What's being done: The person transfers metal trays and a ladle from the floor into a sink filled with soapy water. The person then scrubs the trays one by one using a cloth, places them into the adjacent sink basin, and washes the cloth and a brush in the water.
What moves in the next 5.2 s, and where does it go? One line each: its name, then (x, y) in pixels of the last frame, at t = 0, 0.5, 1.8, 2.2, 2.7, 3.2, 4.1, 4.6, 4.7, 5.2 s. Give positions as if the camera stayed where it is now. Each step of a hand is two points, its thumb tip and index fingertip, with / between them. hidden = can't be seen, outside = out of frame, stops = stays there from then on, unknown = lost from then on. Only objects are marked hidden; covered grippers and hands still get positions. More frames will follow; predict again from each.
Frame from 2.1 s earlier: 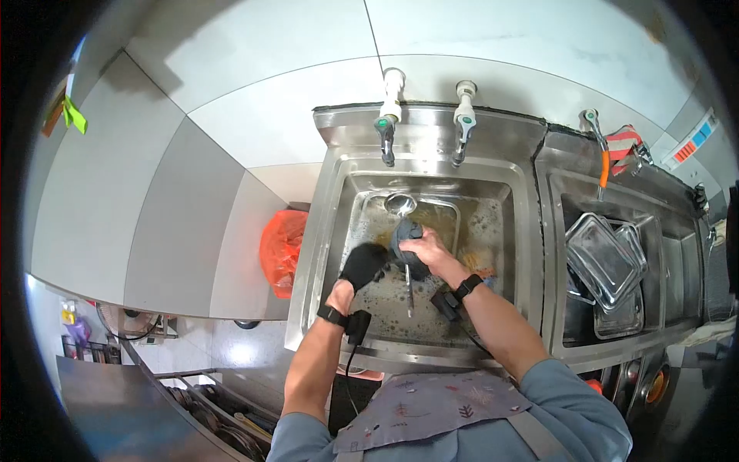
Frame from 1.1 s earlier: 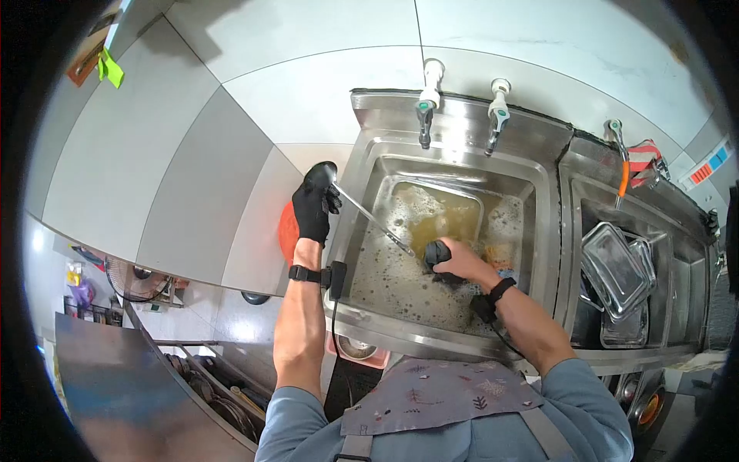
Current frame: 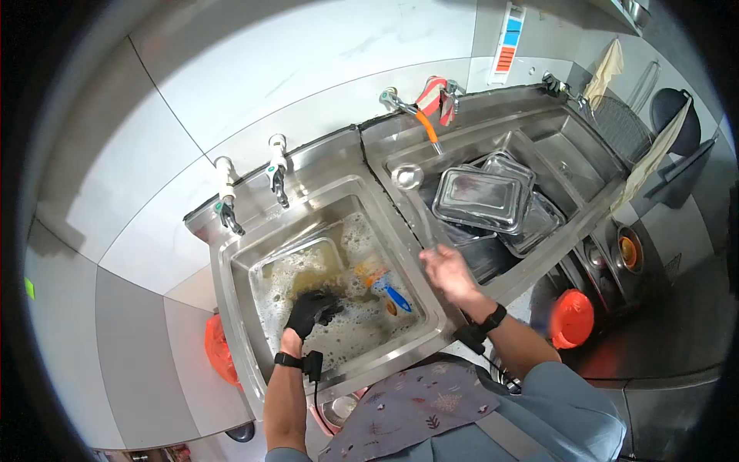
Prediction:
dark grey cloth: (326, 306) (316, 304) (286, 278) (305, 257) (346, 256) (348, 293) (293, 279) (310, 318) (315, 327) (324, 341)
large deep steel tray: (308, 283) (308, 283) (326, 301) stops
left hand: (331, 299)/(335, 305) (289, 314)/(275, 310) (293, 327)/(281, 321) (291, 322)/(285, 320) (290, 322)/(284, 323) (291, 316)/(284, 317) (281, 305)/(290, 302) (277, 302)/(298, 302) (277, 303)/(298, 303) (290, 308)/(297, 306)
right hand: (427, 253)/(422, 260) (458, 209)/(466, 207) (296, 288)/(281, 283) (316, 267)/(310, 262) (346, 277)/(348, 272) (359, 319)/(353, 319) (306, 298)/(294, 290) (320, 337)/(305, 339) (324, 341)/(309, 345) (328, 352)/(314, 356)

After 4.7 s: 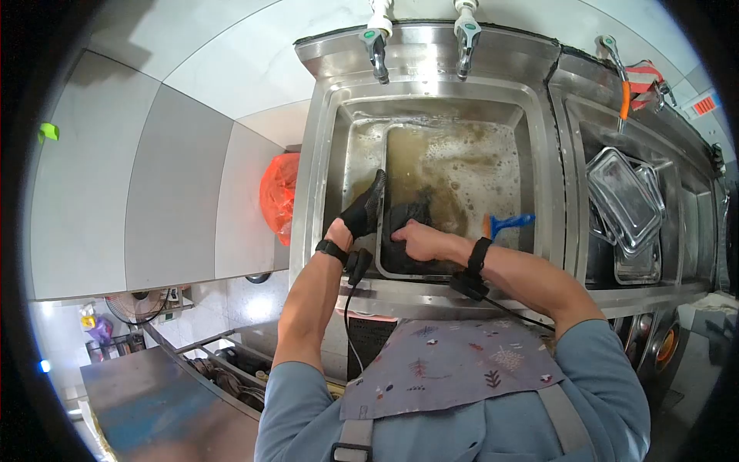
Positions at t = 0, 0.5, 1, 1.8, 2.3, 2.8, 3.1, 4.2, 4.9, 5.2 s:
dark grey cloth: (408, 223) (409, 244) (436, 237) (458, 158) (472, 190) hidden hidden (444, 201) (412, 204) (370, 215)
large deep steel tray: (431, 201) (429, 201) (418, 195) (403, 184) (403, 178) (417, 186) (424, 194) (379, 232) (368, 217) (363, 211)
left hand: (381, 179)/(403, 190) (392, 192)/(397, 190) (384, 191)/(382, 181) (362, 188)/(353, 160) (358, 188)/(353, 170) (364, 199)/(353, 204) (365, 209)/(356, 211) (286, 230)/(303, 218) (314, 225)/(310, 208) (327, 229)/(314, 198)
right hand: (413, 247)/(391, 241) (411, 261)/(390, 256) (448, 264)/(436, 254) (464, 179)/(466, 175) (469, 178)/(470, 180) (478, 178)/(479, 179) (488, 188)/(486, 181) (460, 235)/(445, 212) (422, 214)/(411, 197) (382, 247)/(361, 218)

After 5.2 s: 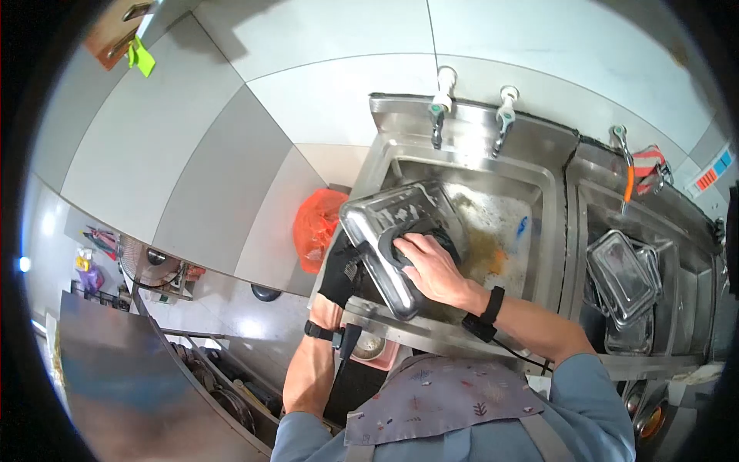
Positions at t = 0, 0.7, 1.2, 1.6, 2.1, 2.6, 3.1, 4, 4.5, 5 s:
dark grey cloth: (406, 243) (418, 207) (459, 224) (463, 256) (417, 245) (464, 269) hidden hidden (507, 265) (507, 265)
large deep steel tray: (401, 240) (412, 253) (412, 260) (408, 259) (410, 248) (399, 232) (398, 243) (584, 273) (634, 278) (640, 278)
left hand: (370, 246)/(365, 220) (386, 256)/(381, 220) (377, 259)/(371, 227) (375, 253)/(373, 231) (381, 230)/(387, 233) (350, 213)/(359, 216) (325, 229)/(337, 224) (528, 264)/(537, 263) (617, 290)/(619, 295) (539, 272)/(541, 271)
right hand: (409, 270)/(399, 242) (410, 180)/(412, 174) (462, 210)/(468, 207) (458, 245)/(466, 243) (406, 284)/(406, 263) (464, 304)/(470, 291) (489, 278)/(495, 250) (661, 333)/(673, 319) (669, 335)/(678, 321) (651, 290)/(655, 272)

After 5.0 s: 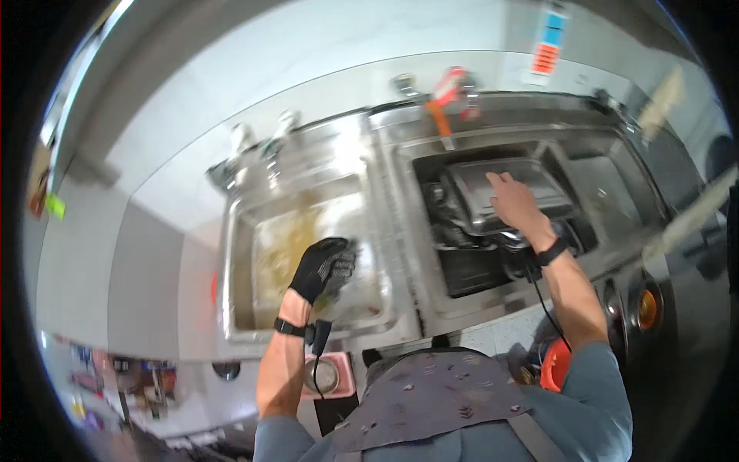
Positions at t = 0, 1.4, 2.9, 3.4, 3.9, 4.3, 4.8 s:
dark grey cloth: (350, 252) (344, 241) (296, 241) (256, 257) (290, 254) (310, 251) (313, 257)
small shallow steel tray: hidden hidden (285, 273) (291, 280) (276, 270) (266, 269) (261, 259)
left hand: (340, 246)/(348, 244) (243, 293)/(249, 291) (271, 277)/(272, 278) (268, 275)/(269, 272) (254, 276)/(255, 266) (242, 278)/(243, 269) (239, 277)/(238, 267)
right hand: (497, 197)/(493, 178) (341, 255)/(347, 253) (289, 248)/(297, 241) (259, 263)/(243, 255) (275, 254)/(281, 240) (291, 244)/(301, 234) (298, 239)/(316, 245)

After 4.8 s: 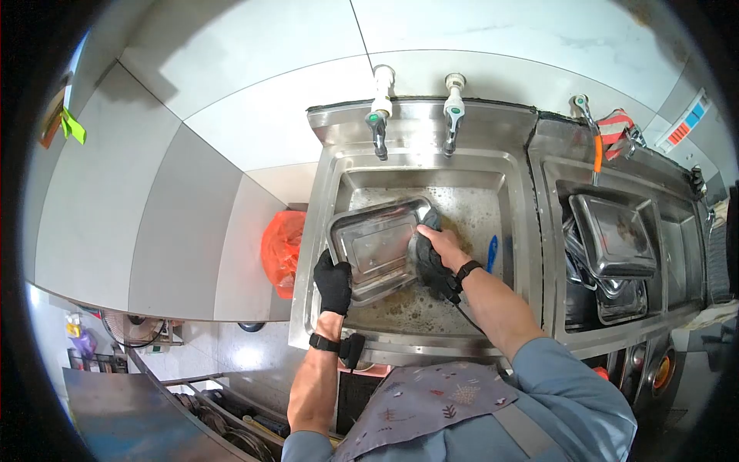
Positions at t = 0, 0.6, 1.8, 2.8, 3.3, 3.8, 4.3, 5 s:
dark grey cloth: (428, 251) (407, 265) (425, 244) (406, 261) (452, 234) (428, 246) (390, 262) (414, 228)
small shallow steel tray: (380, 248) (384, 228) (373, 236) (386, 234) (395, 235) (403, 262) (376, 266) (379, 265)
left hand: (345, 265)/(343, 250) (364, 266)/(354, 250) (358, 246)/(358, 242) (353, 247)/(354, 240) (360, 250)/(359, 240) (370, 254)/(379, 239) (349, 251)/(360, 240) (361, 286)/(361, 278)
right hand: (419, 228)/(430, 236) (409, 242)/(403, 247) (420, 255)/(440, 241) (419, 281)/(415, 272) (459, 223)/(456, 212) (447, 241)/(422, 237) (402, 263)/(384, 250) (414, 210)/(410, 203)

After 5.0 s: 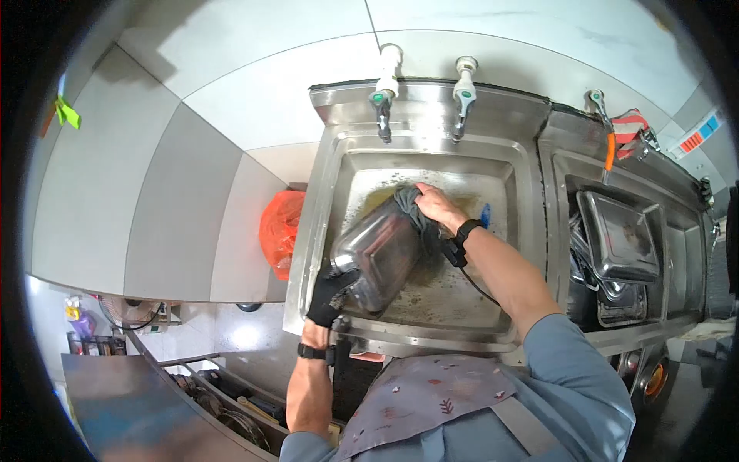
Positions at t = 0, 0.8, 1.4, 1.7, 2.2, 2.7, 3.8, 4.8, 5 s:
small shallow steel tray: (378, 253) (367, 280) (345, 286) (353, 284) (371, 279) (390, 279) (632, 349) (596, 322) (602, 304)
left hand: (357, 274)/(358, 266) (341, 301)/(339, 285) (327, 304)/(319, 286) (332, 305)/(328, 290) (343, 293)/(344, 277) (357, 293)/(363, 285) (592, 377)/(605, 372) (536, 298)/(544, 283) (430, 284)/(433, 264)
right hand: (417, 195)/(413, 188) (300, 266)/(271, 256) (382, 226)/(367, 201) (728, 241)/outside unknown

